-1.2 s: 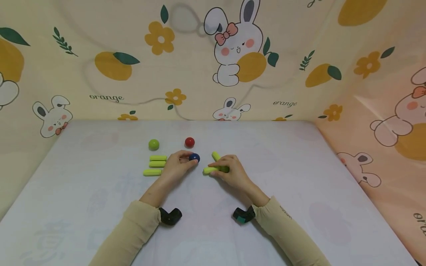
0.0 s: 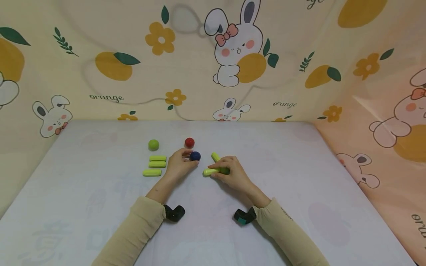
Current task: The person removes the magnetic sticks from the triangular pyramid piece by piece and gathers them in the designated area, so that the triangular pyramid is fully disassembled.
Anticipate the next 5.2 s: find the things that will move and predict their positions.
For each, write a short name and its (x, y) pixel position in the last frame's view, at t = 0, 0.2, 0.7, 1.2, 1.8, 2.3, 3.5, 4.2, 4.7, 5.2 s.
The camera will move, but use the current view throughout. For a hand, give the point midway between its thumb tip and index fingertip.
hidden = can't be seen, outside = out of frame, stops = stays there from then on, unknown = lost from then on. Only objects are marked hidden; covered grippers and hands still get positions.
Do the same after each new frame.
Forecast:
yellow-green magnetic stick: (217, 158) (216, 160) (213, 164) (213, 164) (207, 171) (205, 174) (204, 173) (201, 175) (195, 176) (187, 176)
yellow-green magnetic stick: (212, 171) (211, 174) (211, 178) (211, 178) (212, 187) stops
green ball: (225, 170) (225, 171) (223, 171) (223, 172) (220, 175) stops
left hand: (199, 157) (198, 158) (195, 163) (195, 166) (197, 169) (199, 170) (207, 173) (203, 175) (200, 176) (191, 177)
right hand: (214, 172) (216, 173) (221, 171) (225, 170) (223, 174) stops

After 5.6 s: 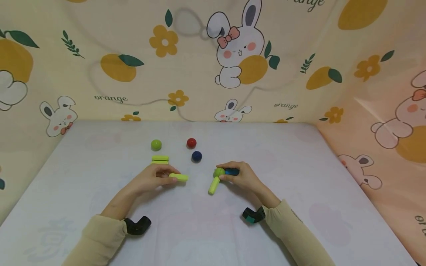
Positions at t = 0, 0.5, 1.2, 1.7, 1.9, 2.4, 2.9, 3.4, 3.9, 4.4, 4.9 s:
yellow-green magnetic stick: (178, 177) (166, 178) (159, 179) stops
yellow-green magnetic stick: (214, 185) (214, 185) (214, 186) (214, 185) (213, 185) (212, 185) (209, 183) (206, 180) stops
blue magnetic stick: (232, 171) (232, 171) (232, 172) (232, 172) (232, 172) (231, 172) (229, 175) (229, 178) (229, 181) stops
left hand: (181, 177) (169, 177) (163, 178) (163, 180) (161, 179) (158, 176) (163, 173) (174, 172) (181, 172) (191, 173) (198, 175)

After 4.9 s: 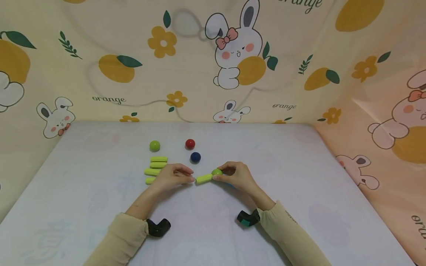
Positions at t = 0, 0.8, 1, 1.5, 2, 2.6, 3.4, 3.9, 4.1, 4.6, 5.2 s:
yellow-green magnetic stick: (204, 179) (204, 177) (204, 176) (204, 176) (204, 178) (193, 178) (173, 174) (168, 174) (165, 175) (156, 181) (154, 184)
left hand: (197, 176) (207, 177) (208, 177) (208, 177) (208, 178) (198, 178) (178, 173) (171, 174) (169, 175) (161, 181) (158, 184)

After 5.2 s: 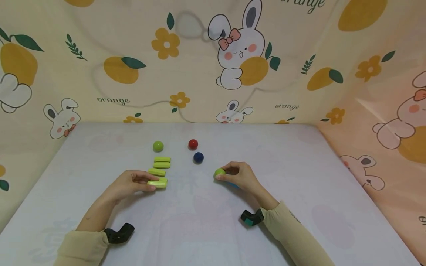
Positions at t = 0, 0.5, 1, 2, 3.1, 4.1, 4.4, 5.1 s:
green ball: (220, 174) (220, 174) (220, 174) (219, 177) (207, 177) (200, 178) (200, 178) (194, 175)
blue magnetic stick: (232, 185) (232, 185) (233, 185) (232, 180) (222, 178) (214, 178) stops
left hand: (162, 184) (156, 184) (156, 181) (184, 173) (198, 177) (206, 178) (206, 179) (199, 175)
right hand: (223, 174) (223, 174) (223, 174) (234, 181) (223, 177) (217, 178) stops

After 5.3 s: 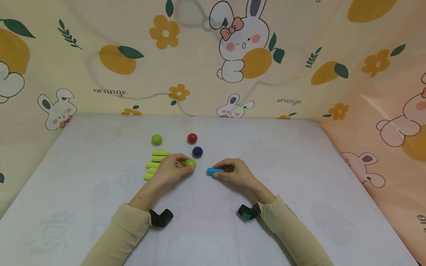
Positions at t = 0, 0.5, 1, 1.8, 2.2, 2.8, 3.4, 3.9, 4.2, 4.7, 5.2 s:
blue magnetic stick: (215, 171) (216, 172) (216, 173) (210, 178) (209, 179) (209, 179) (210, 180) (201, 181) (189, 179) (168, 180) (156, 183)
left hand: (196, 164) (193, 159) (191, 160) (189, 169) (198, 177) (208, 180) (210, 179) (202, 180) (188, 180) (168, 181) (157, 185)
right hand: (217, 172) (218, 172) (218, 173) (211, 179) (215, 178) (223, 176) stops

